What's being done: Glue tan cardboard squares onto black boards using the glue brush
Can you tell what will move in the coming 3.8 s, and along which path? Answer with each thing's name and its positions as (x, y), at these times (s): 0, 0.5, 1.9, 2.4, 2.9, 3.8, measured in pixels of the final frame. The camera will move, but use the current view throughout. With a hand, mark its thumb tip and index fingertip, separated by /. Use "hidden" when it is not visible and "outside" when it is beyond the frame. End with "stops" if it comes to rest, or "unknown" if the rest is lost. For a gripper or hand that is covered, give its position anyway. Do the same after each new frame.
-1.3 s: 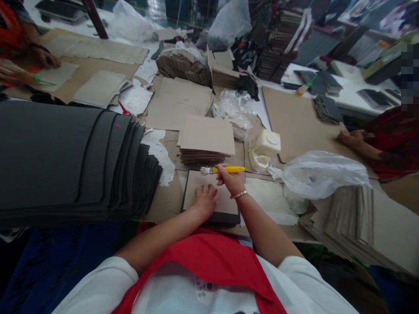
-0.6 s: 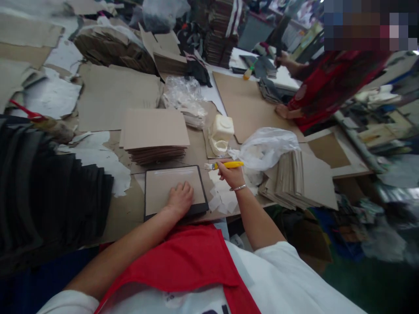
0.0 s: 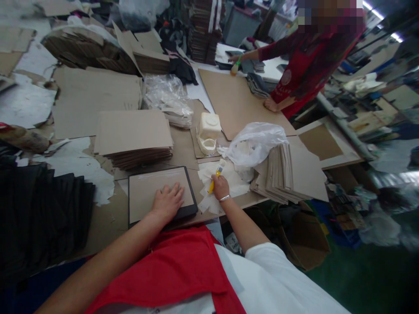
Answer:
yellow glue brush: (217, 177) (216, 181) (185, 164) (183, 164) (185, 176) (120, 197)
white paper strip: hidden hidden (145, 171) (148, 171) (134, 189) (134, 189)
left hand: (181, 200)/(185, 190) (179, 197)/(180, 186) (134, 176)/(132, 182) (148, 180)/(145, 169) (111, 219)/(109, 215) (69, 290)/(76, 279)
right hand: (213, 181)/(212, 179) (209, 179)/(209, 178) (176, 169)/(179, 164) (173, 174)/(173, 167) (174, 183)/(174, 173) (94, 215)/(110, 195)

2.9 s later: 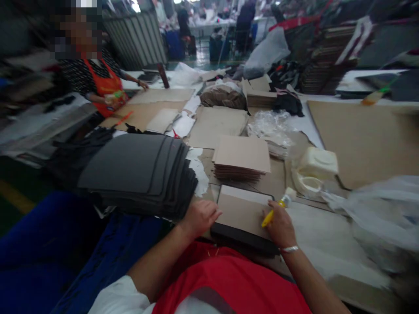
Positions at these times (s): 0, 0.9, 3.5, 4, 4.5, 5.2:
yellow glue brush: (278, 208) (248, 203) (298, 161) (313, 153) (280, 176) (291, 222)
black board: (121, 163) (167, 190) (243, 232) stops
tan cardboard square: (242, 153) (242, 153) (242, 153) (243, 150) (235, 152) (247, 210)
left hand: (217, 213)/(214, 210) (213, 247)/(222, 243) (253, 172)/(251, 163) (252, 161)/(250, 162) unknown
right hand: (262, 210)/(265, 200) (232, 208)/(240, 199) (290, 158)/(287, 162) (310, 148)/(302, 145) (266, 176)/(270, 173) (279, 219)/(282, 219)

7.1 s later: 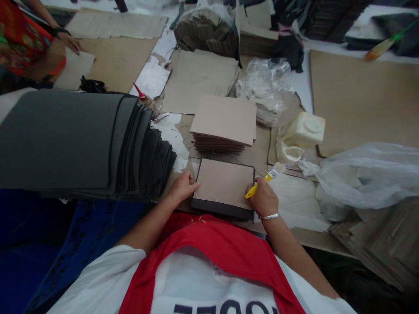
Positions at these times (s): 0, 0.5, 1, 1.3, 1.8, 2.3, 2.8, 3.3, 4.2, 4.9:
yellow glue brush: (263, 181) (232, 172) (260, 174) (233, 163) (280, 178) (286, 221) (287, 216) (273, 188) (261, 169) (248, 177)
white paper strip: hidden hidden hidden hidden hidden hidden (277, 227) (251, 194) (228, 167) (227, 172)
left hand: (198, 183)/(195, 179) (221, 179)/(221, 174) (222, 188)/(224, 176) (224, 192)/(228, 183) (228, 197)/(229, 185) (234, 200)/(236, 192) (250, 208)/(257, 192) (240, 193)/(233, 195) (208, 164)/(204, 170) (226, 189)/(224, 170)
right hand: (253, 188)/(254, 182) (227, 180)/(223, 175) (248, 175)/(250, 169) (230, 155)/(227, 161) (274, 171)/(272, 176) (276, 219)/(279, 214) (276, 215)/(274, 209) (256, 191)/(263, 186) (249, 169)/(253, 166) (240, 185)/(236, 177)

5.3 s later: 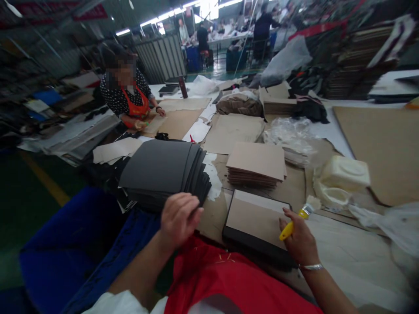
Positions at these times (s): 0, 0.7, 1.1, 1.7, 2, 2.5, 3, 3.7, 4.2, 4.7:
yellow glue brush: (298, 220) (280, 226) (300, 233) (303, 234) (310, 217) (261, 197) (317, 239) (258, 148) (282, 145) (320, 179)
black board: (156, 167) (182, 189) (258, 221) (263, 223) (268, 222) stops
left hand: (203, 212)/(203, 201) (214, 235)/(225, 233) (272, 261)/(270, 246) (236, 240)/(237, 226) (261, 253)/(264, 239) (269, 259)/(269, 244) (270, 259)/(270, 246) (275, 189)/(273, 172) (272, 181)/(271, 173) (270, 180)/(265, 172)
right hand: (282, 223)/(285, 213) (272, 225)/(270, 222) (288, 232)/(290, 231) (292, 232)/(297, 229) (302, 212)/(296, 210) (255, 196)/(254, 199) (309, 230)/(307, 238) (258, 142)/(255, 147) (280, 143)/(280, 145) (314, 174)/(311, 177)

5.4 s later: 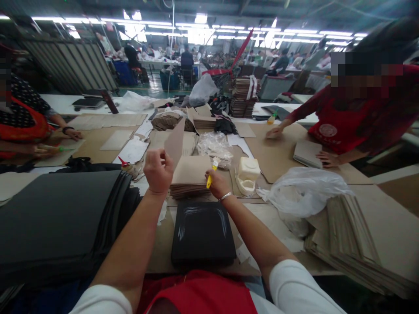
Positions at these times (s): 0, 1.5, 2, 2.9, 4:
yellow glue brush: (212, 174) (231, 216) (232, 215) (230, 210) (242, 207)
tan cardboard square: (175, 143) (201, 224) stops
left hand: (167, 157)/(166, 155) (179, 215)/(175, 225) (179, 216)/(176, 226) (181, 218)/(184, 213) (204, 234)/(208, 226)
right hand: (206, 176)/(206, 175) (224, 218)/(226, 218) (226, 218)/(226, 218) (219, 220)/(226, 215) (241, 204)/(240, 205)

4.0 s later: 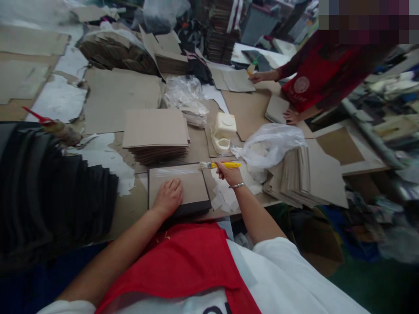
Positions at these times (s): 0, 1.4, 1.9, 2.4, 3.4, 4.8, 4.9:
yellow glue brush: (220, 165) (218, 165) (206, 165) (206, 165) (216, 173) (215, 179) (214, 178)
white paper strip: hidden (183, 177) (175, 170) (178, 169) (175, 171) hidden hidden
black board: outside outside outside outside outside (179, 190) (180, 190)
left hand: (183, 195)/(186, 187) (169, 182)/(167, 182) (156, 170)/(155, 166) (157, 169)/(153, 164) (97, 235)/(90, 233) (175, 220)/(170, 195) (167, 220)/(164, 197)
right hand: (220, 162)/(218, 163) (206, 169)/(212, 165) (199, 169)/(200, 165) (199, 171)/(198, 165) (206, 181)/(204, 174) (204, 186)/(205, 180) (204, 185)/(204, 179)

